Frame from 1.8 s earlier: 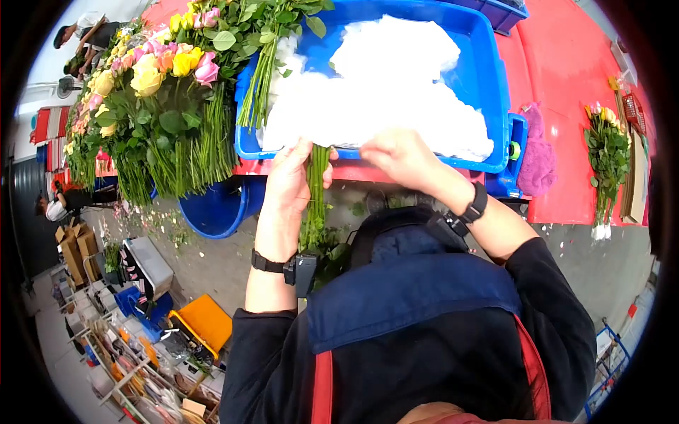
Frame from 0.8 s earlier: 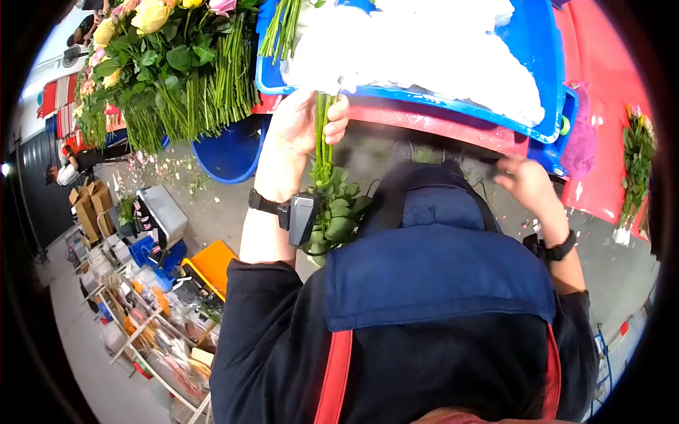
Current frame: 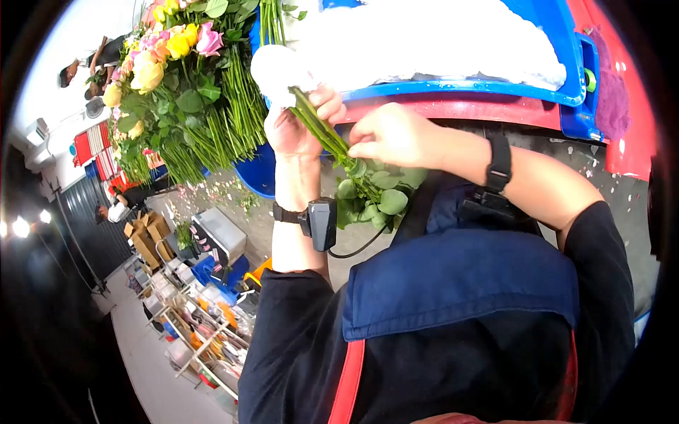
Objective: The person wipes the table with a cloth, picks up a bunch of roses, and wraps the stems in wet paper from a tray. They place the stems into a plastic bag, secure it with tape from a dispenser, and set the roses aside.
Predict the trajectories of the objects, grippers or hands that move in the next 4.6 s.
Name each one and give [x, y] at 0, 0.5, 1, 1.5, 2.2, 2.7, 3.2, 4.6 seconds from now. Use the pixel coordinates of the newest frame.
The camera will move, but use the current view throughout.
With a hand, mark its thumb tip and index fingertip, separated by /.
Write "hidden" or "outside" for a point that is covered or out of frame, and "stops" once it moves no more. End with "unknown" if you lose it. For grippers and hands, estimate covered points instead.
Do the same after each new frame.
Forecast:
bunch of pale yellow roses: [355, 167] [340, 172] [338, 184] [359, 163] [382, 171] [362, 180] [280, 228] [274, 238]
wet white paper: [280, 72] [294, 67] [310, 60] [317, 41] [352, 30] hidden hidden hidden
left hand: [279, 91]/[308, 74] [284, 86]/[315, 82] [299, 76]/[333, 69] [303, 56]/[329, 62] [369, 56]/[394, 63] [341, 69]/[380, 73] [347, 128]/[343, 126] [320, 225]/[303, 197]
right hand: [357, 156]/[362, 150] [472, 49]/[475, 39] [433, 48]/[444, 42] [426, 78]/[427, 62] [352, 26]/[354, 18] [390, 23]/outside [398, 156]/[407, 122] [400, 218]/[394, 206]

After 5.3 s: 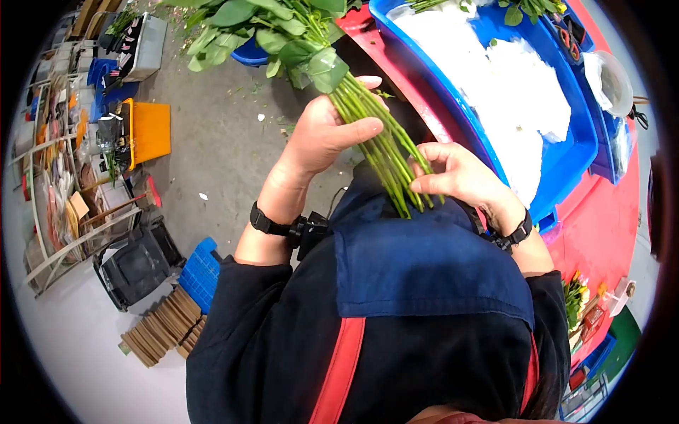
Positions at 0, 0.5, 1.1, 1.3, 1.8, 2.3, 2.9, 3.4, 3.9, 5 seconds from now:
bunch of pale yellow roses: [316, 61] [317, 57] [306, 11] [299, 28] [365, 130] [437, 156] [476, 177] [466, 172] [500, 186] [475, 182]
wet white paper: hidden hidden hidden hidden hidden [534, 186] [539, 184] [554, 199] [544, 168] [541, 166]
left hand: [378, 122]/[377, 83] [378, 105]/[376, 75] [372, 21]/[385, 40] [395, 104]/[387, 111] [446, 179]/[435, 161] [506, 162]/[494, 155] [530, 170]/[519, 161] [512, 144]/[508, 137] [540, 160]/[534, 156] [529, 183]/[525, 177]
right hand: [413, 189]/[410, 176] [411, 179]/[407, 156] [407, 146]/[427, 126] [441, 140]/[453, 128] [469, 164]/[472, 148] [543, 172]/[541, 172] [543, 197]/[547, 193] [568, 199]/[566, 194] [543, 172]/[544, 166] [534, 167]/[541, 138]

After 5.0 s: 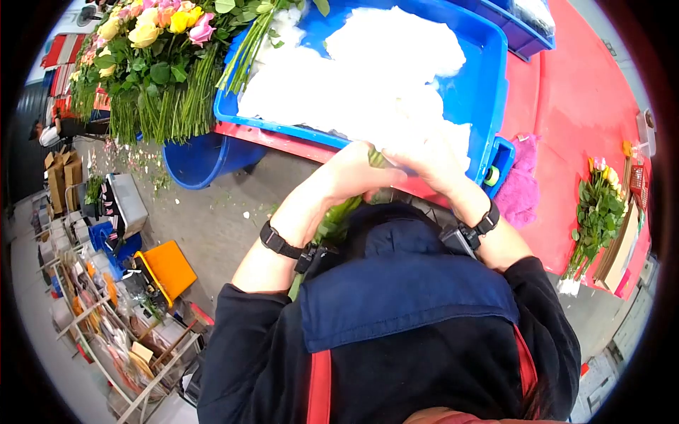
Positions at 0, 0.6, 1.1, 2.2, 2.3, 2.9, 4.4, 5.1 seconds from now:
bunch of pale yellow roses: [334, 217] [332, 207] [265, 207] [264, 200] [261, 200] [252, 212] [233, 205] [227, 212]
wet white paper: [401, 140] [371, 118] [284, 94] [293, 100] [288, 99] [270, 114] [246, 102] [254, 129]
clear plastic bag: hidden hidden hidden [345, 138] [342, 140] [320, 135] [298, 122] [287, 144]
left hand: [401, 167]/[398, 163] [355, 132]/[371, 139] [279, 101]/[293, 108] [285, 109]/[309, 112] [280, 110]/[305, 112] [258, 126]/[285, 123] [239, 111]/[258, 115] [237, 138]/[257, 140]
right hand: [386, 153]/[385, 111] [361, 125]/[349, 120] [327, 110]/[346, 79] [345, 107]/[347, 106] [345, 106]/[350, 108] [336, 102]/[343, 84] [319, 91]/[325, 94] [290, 125]/[299, 123]

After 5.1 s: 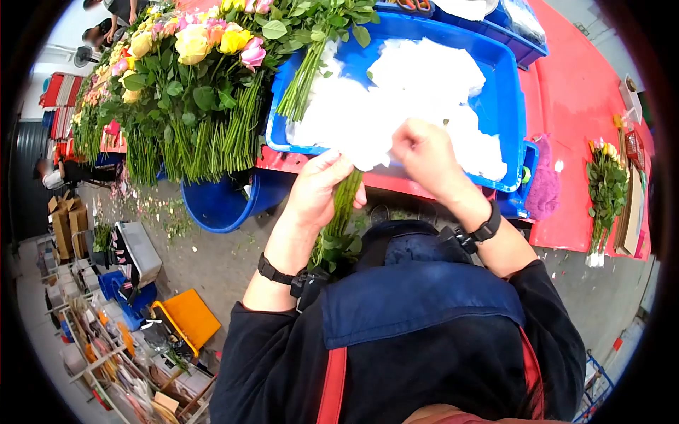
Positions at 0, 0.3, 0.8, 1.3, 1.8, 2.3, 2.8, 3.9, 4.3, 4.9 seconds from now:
bunch of pale yellow roses: [335, 233] [316, 242] [301, 249] [296, 250] [479, 299] [538, 306] [530, 308] [509, 287] [486, 281] [500, 316]
wet white paper: [363, 146] [320, 140] [311, 145] [400, 181] [490, 186] [540, 203] [540, 225] [551, 266] [529, 207] [540, 258]
clear plastic bag: [387, 161] [367, 172] [383, 149] [402, 186] [475, 209] [530, 222] [533, 229] [544, 268] [522, 211] [534, 261]
strip of clear tape: hidden hidden hidden hidden hidden hidden hidden [532, 247] [519, 248] [513, 264]
left hand: [347, 154]/[363, 157] [307, 155]/[330, 145] [306, 162]/[319, 157] [390, 202]/[391, 188] [481, 191]/[483, 191] [522, 242]/[521, 236] [532, 254]/[519, 243] [528, 282]/[523, 277] [505, 230]/[496, 226] [513, 283]/[504, 281]
right hand: [390, 143]/[397, 141] [403, 142]/[403, 118] [411, 134]/[415, 138] [413, 176]/[410, 179] [442, 259]/[435, 236] [510, 281]/[505, 275] [512, 264]/[509, 260] [535, 233]/[540, 225] [519, 261]/[515, 266] [523, 252]/[515, 246]

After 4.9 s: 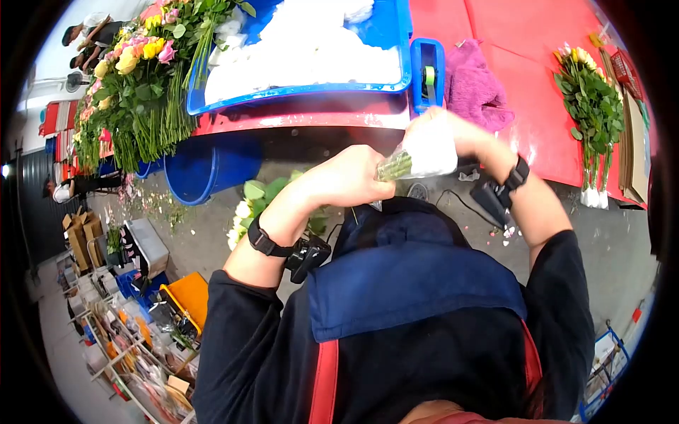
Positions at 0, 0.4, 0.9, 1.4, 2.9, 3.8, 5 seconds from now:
bunch of pale yellow roses: [281, 199] [319, 170] [578, 49] [602, 111] [586, 85] stops
bunch of pink and yellow roses: [212, 23] [212, 23] [212, 23] [212, 23] [174, 186] [291, 168] [303, 176]
wet white paper: [432, 151] [459, 121] hidden hidden hidden hidden hidden
clear plastic bag: [420, 155] [450, 124] hidden hidden hidden hidden hidden
wet white paper: hidden hidden hidden hidden hidden [344, 40] [290, 61]
left hand: [386, 187]/[373, 185] [414, 152]/[397, 145] [587, 187]/[597, 177] [374, 90]/[372, 72] [236, 160]/[236, 126] [303, 81]/[294, 95] [276, 73]/[299, 84]
right hand: [413, 150]/[401, 145] [427, 159]/[419, 153] [576, 169]/[582, 166] [603, 180]/[604, 185] [237, 156]/[246, 142] [346, 38]/[345, 39] [269, 70]/[273, 67]

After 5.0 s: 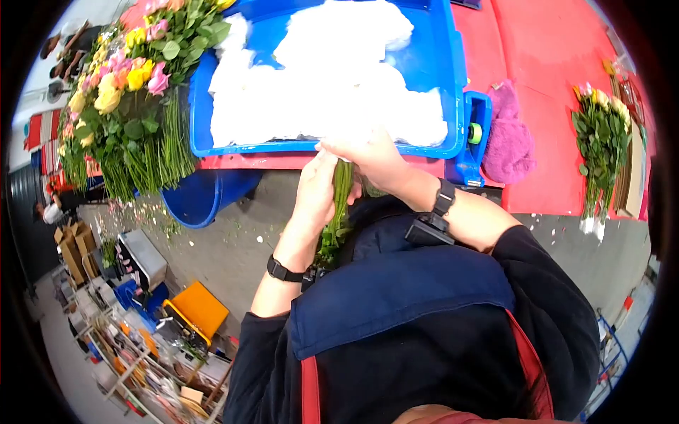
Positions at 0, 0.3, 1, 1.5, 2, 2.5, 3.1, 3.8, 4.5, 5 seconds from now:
bunch of pink and yellow roses: [335, 225] [329, 221] [340, 218] [361, 216] [356, 221] [337, 235] [319, 230] [265, 217] [287, 234] [325, 236]
wet white paper: [348, 129] [339, 132] [365, 119] [365, 116] [366, 117] [337, 114] [329, 124] [300, 129] [305, 115] [353, 141]
wet white paper: hidden hidden [426, 111] [433, 111] [462, 89] [407, 123] [403, 95] [403, 86] [383, 97] [365, 114]
left hand: [330, 144]/[354, 155] [331, 145]/[344, 157] [370, 132]/[374, 141] [368, 131]/[375, 141] [366, 131]/[373, 139] [327, 124]/[355, 124] [317, 134]/[344, 131] [289, 140]/[309, 151] [294, 131]/[326, 129] [354, 140]/[367, 154]
right hand: [327, 148]/[326, 134] [368, 116]/[358, 114] [407, 123]/[406, 126] [418, 132]/[419, 130] [493, 93]/[480, 85] [410, 125]/[418, 120] [402, 69]/[402, 64] [409, 61]/[406, 55] [390, 72]/[393, 52] [357, 132]/[343, 103]

